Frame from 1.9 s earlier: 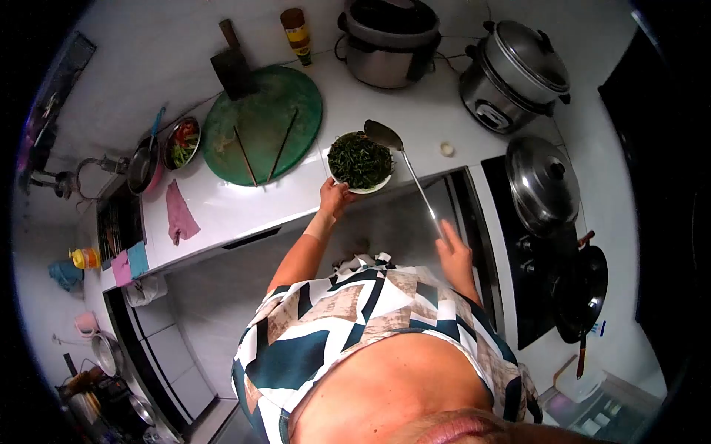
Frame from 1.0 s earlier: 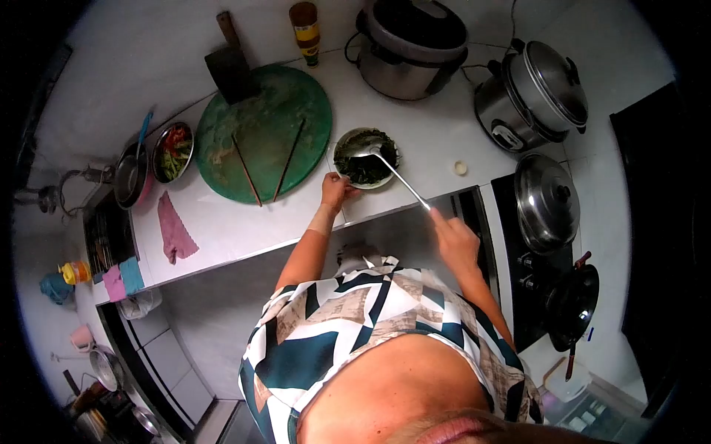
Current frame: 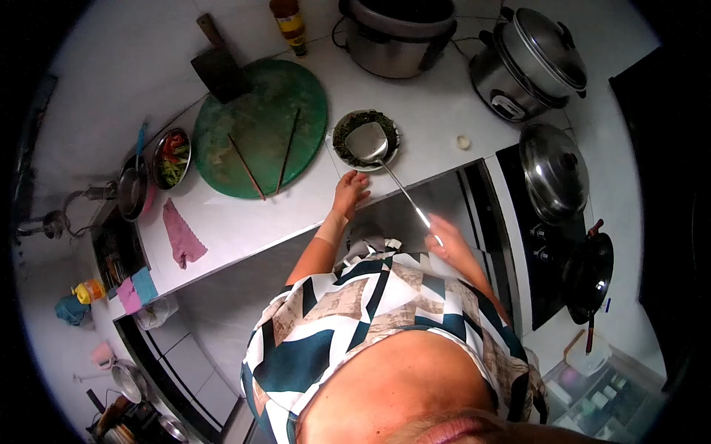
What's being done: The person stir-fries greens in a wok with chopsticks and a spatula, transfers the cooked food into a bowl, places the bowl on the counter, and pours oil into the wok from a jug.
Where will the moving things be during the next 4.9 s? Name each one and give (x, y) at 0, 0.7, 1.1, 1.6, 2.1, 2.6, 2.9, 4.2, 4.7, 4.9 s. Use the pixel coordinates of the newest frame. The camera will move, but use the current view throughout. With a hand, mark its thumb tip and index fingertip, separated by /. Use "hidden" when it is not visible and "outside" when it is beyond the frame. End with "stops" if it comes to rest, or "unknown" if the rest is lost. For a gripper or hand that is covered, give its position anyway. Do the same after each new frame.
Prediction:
long metal spatula: (393, 178) (396, 151) (497, 164) (589, 287) (595, 297) (601, 307) stops
left hand: (362, 179)/(357, 172) (354, 176)/(353, 171) (362, 186)/(367, 186) (409, 195)/(410, 191) (465, 252)/(465, 245) (464, 220)/(466, 216) (430, 198)/(433, 193) (450, 223)/(451, 223) (447, 243)/(446, 245) (440, 248)/(441, 248)
right hand: (432, 225)/(426, 214) (432, 221)/(432, 201) (491, 240)/(507, 228) (560, 305)/(575, 306) (576, 326)/(589, 324) (549, 249)/(554, 258) (553, 239)/(555, 254) (554, 245)/(558, 254) (553, 249)/(559, 255) (553, 252)/(561, 255)

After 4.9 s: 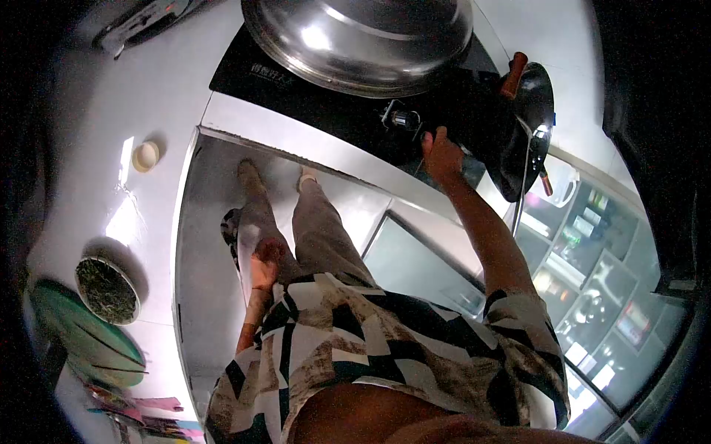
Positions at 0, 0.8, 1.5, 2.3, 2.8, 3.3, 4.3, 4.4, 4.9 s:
long metal spatula: (526, 172) (526, 172) (526, 172) (526, 172) (531, 177) (520, 165) (519, 194) (520, 194) (527, 199)
translucent plastic oil jug: (554, 181) (554, 181) (554, 181) (550, 179) (541, 197) (535, 245) (555, 252) stops
stove burner knob: (428, 138) (430, 138) (427, 137) (440, 146) stops
left hand: (276, 246)/(276, 243) (271, 239)/(272, 235) (271, 245)/(272, 239) (426, 240)/(427, 234) (525, 237)/(535, 228) (513, 221)/(533, 206) (496, 242)/(503, 224) stops
right hand: (426, 137)/(438, 133) (426, 140)/(438, 135) (426, 145)/(442, 131) (562, 197)/(567, 201) (559, 211)/(559, 211) (560, 253)/(565, 245) (570, 233)/(564, 223) (570, 230)/(564, 220) (576, 230)/(572, 217)

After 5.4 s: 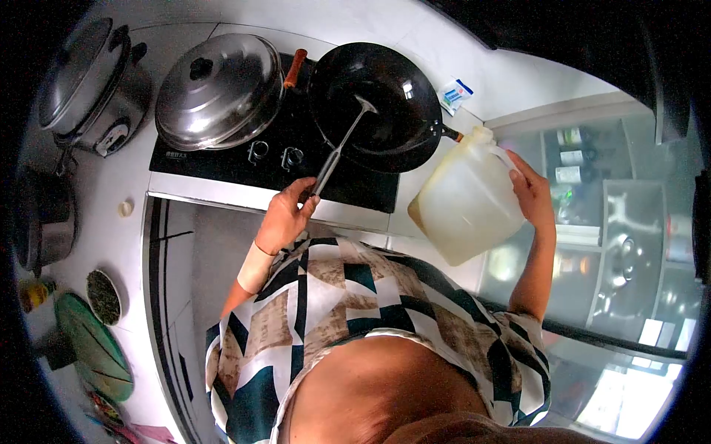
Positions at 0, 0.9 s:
long metal spatula: (345, 138) (335, 148)
translucent plastic oil jug: (467, 200) (356, 282)
left hand: (316, 199)/(312, 183) (186, 262)/(179, 250)
right hand: (511, 175)/(509, 155) (385, 281)/(385, 270)

